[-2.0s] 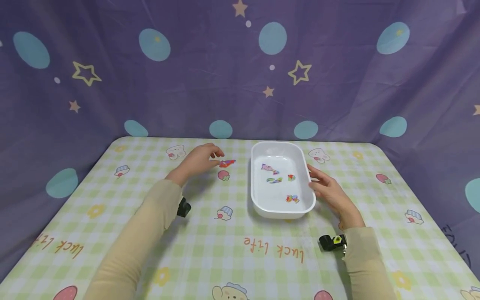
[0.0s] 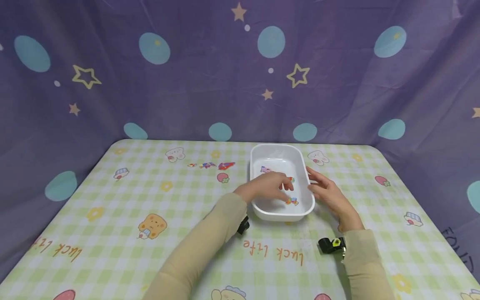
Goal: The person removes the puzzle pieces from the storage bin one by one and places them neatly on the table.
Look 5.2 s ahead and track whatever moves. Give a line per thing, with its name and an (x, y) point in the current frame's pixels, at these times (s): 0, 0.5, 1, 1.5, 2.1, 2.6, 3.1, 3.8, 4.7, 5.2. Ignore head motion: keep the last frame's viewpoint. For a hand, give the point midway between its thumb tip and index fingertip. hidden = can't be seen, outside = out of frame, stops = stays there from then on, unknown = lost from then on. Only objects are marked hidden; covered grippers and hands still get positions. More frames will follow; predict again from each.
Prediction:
orange puzzle piece: (289, 201) (289, 201) (290, 200) (290, 201) (288, 198) (284, 191) (276, 182) (247, 167) (210, 164) (195, 166)
left hand: (285, 196) (283, 200) (284, 201) (284, 202) (282, 199) (280, 194) (271, 183) (243, 167) (205, 164) (191, 165)

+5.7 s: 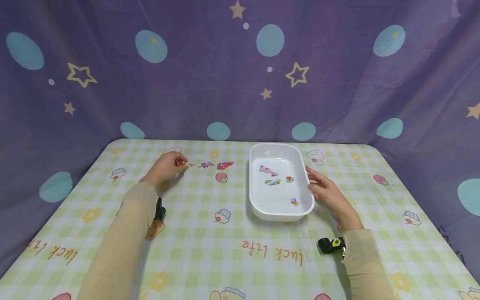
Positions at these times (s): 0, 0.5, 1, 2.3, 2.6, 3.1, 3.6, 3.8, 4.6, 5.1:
left hand: (180, 165) (176, 164) (177, 163) (196, 155) (210, 156) (246, 167) (273, 182) (281, 188) (287, 203) (287, 204)

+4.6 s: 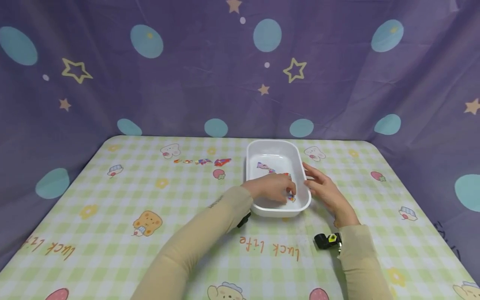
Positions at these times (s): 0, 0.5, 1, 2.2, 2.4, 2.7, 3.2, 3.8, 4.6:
blue and pink puzzle piece: (291, 197) (290, 197) (291, 198) (291, 201) (290, 201) (289, 199) (285, 195) (274, 182) (240, 166)
left hand: (284, 199) (284, 200) (285, 202) (284, 203) (283, 201) (283, 200) (280, 198) (271, 182) (238, 167)

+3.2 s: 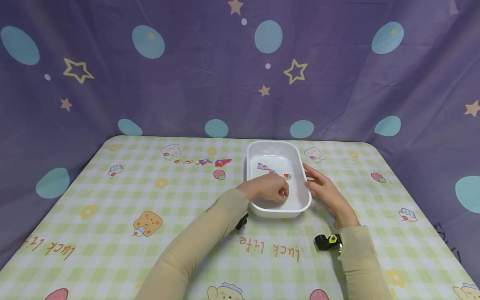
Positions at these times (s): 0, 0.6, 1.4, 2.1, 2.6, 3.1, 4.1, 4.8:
blue and pink puzzle piece: (285, 196) (274, 182) (241, 166) (203, 163) (185, 164) (174, 164) (170, 162) (168, 162)
left hand: (280, 199) (271, 183) (238, 168) (201, 162) (183, 163) (172, 165) (167, 161) (166, 161)

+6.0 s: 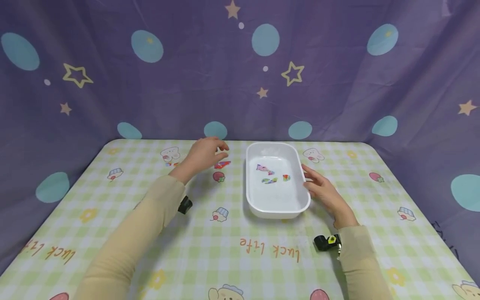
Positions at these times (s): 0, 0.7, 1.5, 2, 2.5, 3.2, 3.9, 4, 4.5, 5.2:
red and green puzzle piece: (286, 178) (286, 178) (286, 178) (286, 178) (286, 178) (283, 181) (282, 178) (281, 177) (275, 173) (254, 166)
left hand: (223, 153) (262, 165) (275, 174) (283, 178) (282, 181) (276, 186) (276, 179) (275, 177) (270, 172) (249, 166)

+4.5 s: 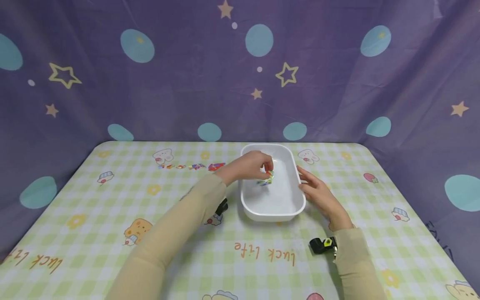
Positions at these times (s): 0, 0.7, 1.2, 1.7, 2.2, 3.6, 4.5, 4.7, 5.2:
red and green puzzle piece: (270, 175) (249, 168) (227, 170) (213, 177) (212, 178) hidden (213, 179) stops
left hand: (264, 174) (244, 168) (222, 170) (209, 176) (206, 177) (242, 162) (263, 178) (264, 179) (262, 184)

